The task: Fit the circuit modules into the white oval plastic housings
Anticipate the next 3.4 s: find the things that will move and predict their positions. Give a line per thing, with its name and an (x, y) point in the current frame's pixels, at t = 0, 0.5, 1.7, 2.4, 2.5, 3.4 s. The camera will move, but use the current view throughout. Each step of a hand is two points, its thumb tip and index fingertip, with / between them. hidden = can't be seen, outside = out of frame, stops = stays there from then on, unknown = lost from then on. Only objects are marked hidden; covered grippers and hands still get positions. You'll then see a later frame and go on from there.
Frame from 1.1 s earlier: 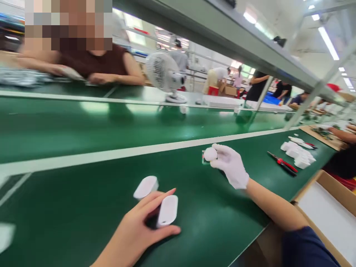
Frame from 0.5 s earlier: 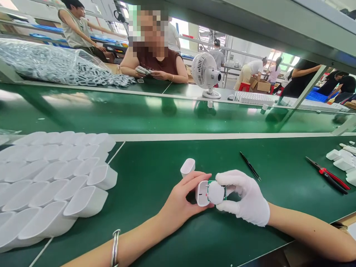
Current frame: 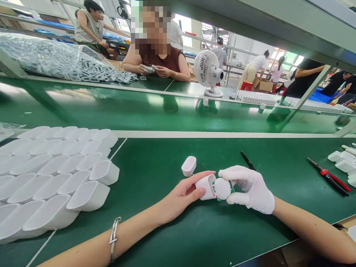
green circuit module with white disc: (223, 189) (219, 190) (217, 188) (215, 184) stops
left hand: (206, 186)/(215, 174) (207, 189)/(217, 177) (209, 185)/(211, 166) (217, 197)/(217, 177) (216, 197)/(217, 176) (215, 187)/(220, 189)
right hand: (226, 204)/(222, 176) (224, 200)/(217, 188) (219, 200)/(211, 170) (215, 201)/(213, 169) (215, 201)/(213, 168) (215, 185)/(209, 183)

